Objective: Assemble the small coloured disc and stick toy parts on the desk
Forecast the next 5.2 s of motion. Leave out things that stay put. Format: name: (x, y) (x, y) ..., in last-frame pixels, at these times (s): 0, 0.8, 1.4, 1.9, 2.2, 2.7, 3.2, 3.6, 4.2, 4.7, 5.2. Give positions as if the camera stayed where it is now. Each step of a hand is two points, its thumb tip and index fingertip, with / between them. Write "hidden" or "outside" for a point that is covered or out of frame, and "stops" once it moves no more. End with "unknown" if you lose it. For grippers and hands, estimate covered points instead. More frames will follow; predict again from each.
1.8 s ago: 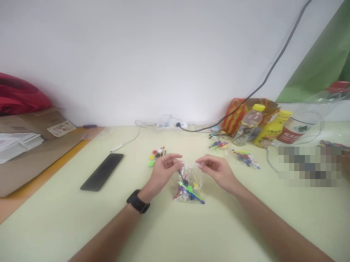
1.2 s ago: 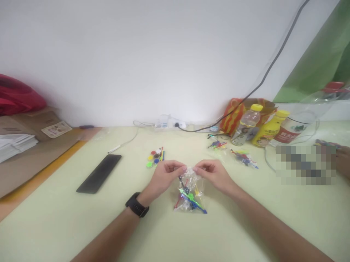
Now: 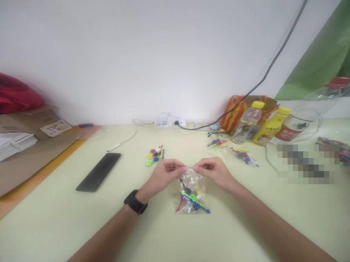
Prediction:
clear bag of coloured toy parts: (192, 193) (191, 189) (189, 183) (187, 183) (187, 186) (190, 182) (190, 179) (189, 180) (190, 177) (190, 180) (189, 179)
left hand: (187, 170)/(187, 170) (185, 170)/(185, 169) (178, 163)/(180, 162) (181, 165)/(182, 163) (184, 167)/(183, 168) (182, 164)/(182, 165) (183, 166)/(182, 166) (182, 164)/(182, 168) (179, 164)/(181, 165) (180, 165)/(182, 166) (185, 168)/(186, 162)
right hand: (193, 169)/(194, 171) (195, 166)/(194, 167) (201, 164)/(197, 162) (198, 165)/(195, 162) (194, 167)/(194, 169) (198, 163)/(196, 163) (202, 162)/(196, 160) (196, 163)/(195, 166) (201, 162)/(194, 162) (201, 162)/(194, 161) (195, 166)/(191, 166)

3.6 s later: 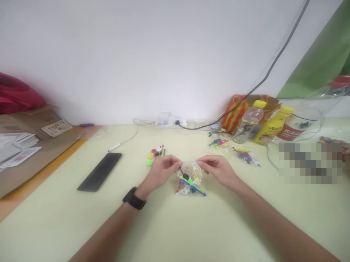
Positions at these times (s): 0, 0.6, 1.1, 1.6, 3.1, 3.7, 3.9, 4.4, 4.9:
clear bag of coloured toy parts: (190, 180) (191, 176) (192, 179) (191, 178) (199, 188) (216, 164) (215, 168) (246, 169) (251, 175)
white toy disc: (159, 149) (159, 149) (159, 149) (159, 149) (159, 149) (159, 149) (162, 151) (173, 154) (184, 159)
red toy disc: (154, 151) (154, 151) (154, 151) (154, 151) (154, 151) (154, 151) (154, 151) (167, 157) (179, 162)
blue toy stick: (164, 153) (164, 153) (164, 153) (164, 153) (164, 153) (164, 153) (164, 153) (163, 156) (185, 172)
green toy stick: hidden hidden hidden hidden hidden hidden hidden (161, 155) (184, 168)
yellow toy stick: hidden hidden hidden hidden hidden (161, 159) (161, 159) (171, 163) (185, 170)
blue toy disc: (156, 159) (156, 159) (156, 159) (156, 159) (156, 159) (156, 159) (159, 161) (167, 167) (175, 173)
black toy disc: (157, 154) (157, 154) (157, 154) (157, 154) (157, 154) (157, 154) (161, 157) (170, 162) (179, 168)
left hand: (183, 164)/(183, 168) (180, 164)/(182, 165) (181, 165)/(183, 166) (187, 168)/(187, 162) (187, 170)/(184, 176) (152, 146)/(152, 142) (161, 151)/(157, 144) (165, 156)/(165, 148) (185, 173)/(183, 149)
right hand: (197, 163)/(196, 166) (203, 162)/(195, 162) (202, 162)/(195, 160) (196, 166)/(192, 166) (198, 173)/(201, 178) (211, 161)/(208, 168) (208, 173)/(203, 181) (217, 164)/(224, 169) (194, 168)/(193, 158)

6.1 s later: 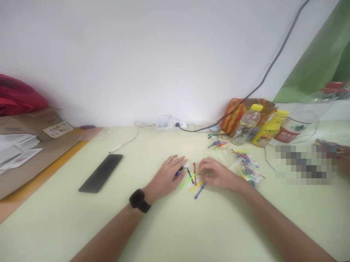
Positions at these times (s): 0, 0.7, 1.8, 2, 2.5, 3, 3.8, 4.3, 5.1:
white toy disc: (185, 165) (184, 166) (191, 170) (190, 171) (190, 172) (190, 171) (191, 167) stops
white toy stick: hidden (209, 176) (187, 169) (188, 172) (191, 172) (191, 171) (191, 168) (195, 176) (191, 168)
left hand: (184, 172)/(189, 163) (184, 167)/(188, 166) (195, 176)/(195, 171) (195, 176)/(194, 171) (193, 174)/(194, 171) (192, 175)/(192, 173) (191, 171)/(191, 166) (192, 171)/(193, 169) (190, 167)/(190, 165)
right hand: (204, 177)/(201, 178) (203, 178)/(203, 181) (197, 175)/(198, 175) (198, 175)/(200, 177) (198, 175)/(197, 176) (198, 171)/(197, 173) (206, 161)/(200, 157) (195, 169)/(196, 169) (205, 161)/(200, 161)

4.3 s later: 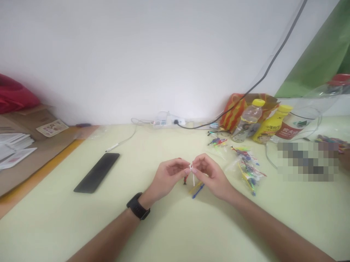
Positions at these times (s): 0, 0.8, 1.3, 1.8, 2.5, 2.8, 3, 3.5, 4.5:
white toy stick: (193, 175) (189, 167) (191, 173) (191, 172) (187, 165) (189, 166) (194, 175) (192, 175) (190, 173)
left hand: (191, 171)/(192, 168) (188, 167)/(188, 164) (190, 170)/(190, 168) (190, 168)/(189, 167) (187, 166)/(185, 163) (188, 167)/(187, 164) (191, 170)/(192, 168) stops
right hand: (194, 169)/(195, 168) (204, 160)/(199, 160) (194, 168)/(196, 165) (203, 162)/(203, 157) (205, 154)/(200, 160) (204, 156)/(205, 156) (192, 169)/(195, 163) (203, 169)/(205, 154) (202, 169)/(207, 153)

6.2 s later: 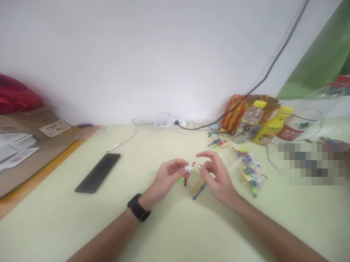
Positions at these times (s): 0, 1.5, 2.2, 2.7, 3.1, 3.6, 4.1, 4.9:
white toy disc: (189, 168) (190, 168) (191, 169) (192, 170) (190, 168) (206, 160) (206, 161) hidden
white toy stick: (189, 169) (190, 169) (192, 177) (193, 174) (193, 174) (203, 158) (202, 160) (204, 157)
left hand: (189, 169)/(190, 167) (190, 169)/(191, 168) (190, 169)/(191, 169) (192, 171)/(193, 170) (192, 168)/(188, 169) (179, 162)/(179, 159) (179, 166)/(181, 158) (180, 167)/(184, 166)
right hand: (199, 166)/(201, 156) (200, 165)/(200, 160) (201, 174)/(198, 161) (195, 171)/(195, 166) (195, 174)/(191, 168) (210, 163)/(207, 163) (209, 162)/(207, 165) (195, 174)/(188, 175)

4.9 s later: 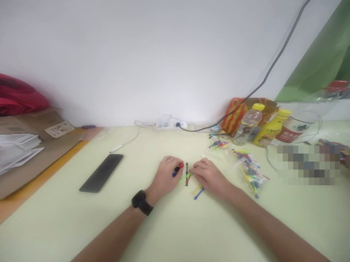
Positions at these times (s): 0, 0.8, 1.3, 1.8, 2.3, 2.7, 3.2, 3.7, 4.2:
red toy disc: (181, 164) (180, 162) (179, 160) (180, 159) (185, 162) (189, 167) stops
red toy stick: (191, 174) (191, 172) (191, 171) (190, 163) (193, 155) (193, 166) (191, 169) (192, 171) (190, 173)
left hand: (182, 168)/(186, 166) (181, 165)/(183, 162) (182, 163)/(182, 160) (184, 162)/(182, 157) (189, 166)/(186, 161) (195, 173)/(194, 166) (193, 173)/(194, 171) (190, 169)/(192, 165) (188, 167)/(187, 165)
right hand: (197, 174)/(189, 175) (197, 177)/(197, 181) (203, 174)/(198, 177) (200, 166)/(194, 168) (200, 164)/(199, 156) (198, 169)/(195, 162) (198, 171)/(192, 169) (201, 164)/(200, 159) (202, 170)/(204, 151)

